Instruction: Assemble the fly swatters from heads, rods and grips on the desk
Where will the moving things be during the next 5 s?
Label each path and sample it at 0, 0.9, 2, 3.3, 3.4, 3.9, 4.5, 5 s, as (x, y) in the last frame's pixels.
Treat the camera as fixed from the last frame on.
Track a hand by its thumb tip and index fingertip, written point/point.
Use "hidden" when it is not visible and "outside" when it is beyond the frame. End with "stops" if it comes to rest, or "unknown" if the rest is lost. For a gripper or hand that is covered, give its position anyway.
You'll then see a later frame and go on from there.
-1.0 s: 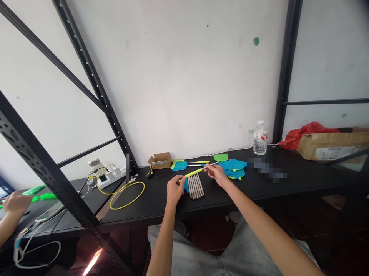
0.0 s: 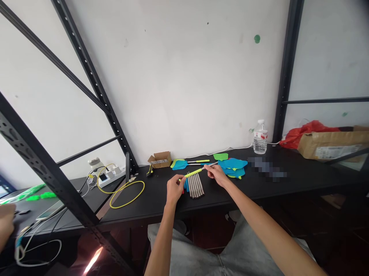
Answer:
yellow-green grip: (192, 173) (192, 177) (186, 175) (186, 175) (186, 176) (185, 175) (185, 179) (185, 184)
metal rod: (210, 166) (206, 169) (199, 169) (199, 170) (199, 171) (199, 170) (202, 178) (202, 185)
yellow-green swatter head: (234, 176) (234, 176) (234, 176) (221, 172) (220, 174) (221, 175) (227, 192) (229, 201)
left hand: (185, 177)/(186, 180) (188, 179)/(189, 180) (181, 176)/(184, 177) (181, 176)/(184, 178) (181, 176)/(184, 178) (180, 176)/(183, 178) (180, 176)/(180, 185) (181, 178)/(179, 189)
right hand: (205, 165)/(209, 175) (201, 169)/(200, 175) (243, 175)/(245, 178) (222, 171)/(223, 173) (220, 175)/(219, 174) (220, 166)/(219, 164) (218, 182)/(216, 181) (218, 190)/(215, 190)

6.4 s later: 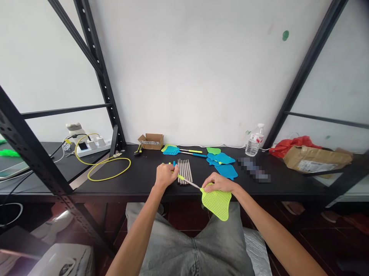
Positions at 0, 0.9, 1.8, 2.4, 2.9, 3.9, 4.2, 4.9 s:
yellow-green grip: (178, 176) (181, 171) (177, 166) (170, 159) (181, 150) (191, 153) (192, 154) (192, 157)
metal rod: (193, 184) (196, 174) (190, 163) (178, 151) (170, 144) (179, 147) (181, 148) (182, 153)
yellow-green swatter head: (217, 202) (220, 184) (212, 157) (192, 137) (158, 140) (164, 143) (165, 143) (168, 149)
left hand: (177, 166)/(171, 177) (186, 172)/(184, 170) (179, 166)/(179, 168) (169, 160)/(170, 162) (178, 147)/(178, 151) unknown
right hand: (205, 191)/(202, 191) (209, 170)/(204, 173) (227, 158)/(217, 163) (211, 165)/(206, 168) (213, 165)/(208, 168) stops

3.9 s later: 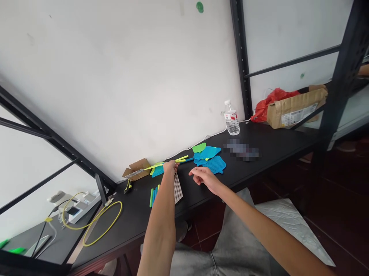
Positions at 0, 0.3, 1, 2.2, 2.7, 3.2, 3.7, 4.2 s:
yellow-green swatter head: (149, 166) (152, 165) (157, 170) stops
blue grip: hidden hidden (163, 188) (163, 188) (163, 189) (170, 174) stops
metal rod: hidden hidden (180, 185) (175, 186) (178, 178) (181, 166) (186, 163) (187, 162)
right hand: (193, 170)/(191, 176) (193, 169)/(191, 175) (192, 172)/(191, 177) (180, 193)/(183, 194) (177, 182)/(184, 185) (179, 168)/(182, 171) (183, 164)/(182, 165) (186, 162)/(182, 164)

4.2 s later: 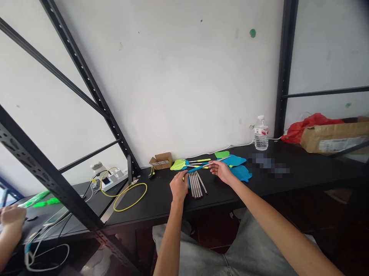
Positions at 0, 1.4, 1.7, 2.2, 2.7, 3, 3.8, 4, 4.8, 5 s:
blue grip: (195, 170) (197, 173) (196, 172) (194, 171) (194, 171) (193, 174) (193, 175) (193, 175) (191, 177) (190, 178)
metal rod: (216, 162) (215, 164) (214, 163) (210, 164) (209, 165) (206, 168) (205, 169) (205, 169) (202, 171) (201, 171)
left hand: (187, 174)/(188, 171) (191, 177)/(192, 173) (189, 176)/(191, 172) (187, 175)/(189, 171) (189, 175)/(189, 171) (193, 176)/(193, 173) stops
right hand: (213, 161)/(210, 163) (207, 166)/(206, 172) (210, 162)/(206, 165) (212, 161)/(210, 163) (211, 162)/(212, 167) (208, 165)/(208, 168) (209, 166)/(212, 172) (209, 165)/(211, 171) (205, 166)/(207, 174) (205, 168)/(207, 176)

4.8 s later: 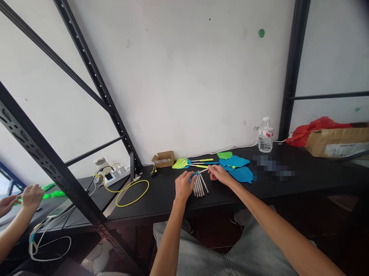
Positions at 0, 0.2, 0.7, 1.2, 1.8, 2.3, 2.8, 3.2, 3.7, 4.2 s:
blue swatter head: (242, 175) (242, 175) (242, 175) (239, 176) (240, 179) (226, 179) (221, 173) (217, 175) (217, 165) (223, 161)
right hand: (208, 166)/(209, 173) (208, 167)/(209, 175) (213, 170)/(211, 170) (231, 172)/(240, 157) (235, 179)/(238, 162) (223, 185)/(221, 175) (218, 175)/(214, 165) (220, 172)/(219, 163) (220, 168)/(227, 162) (227, 165)/(232, 160)

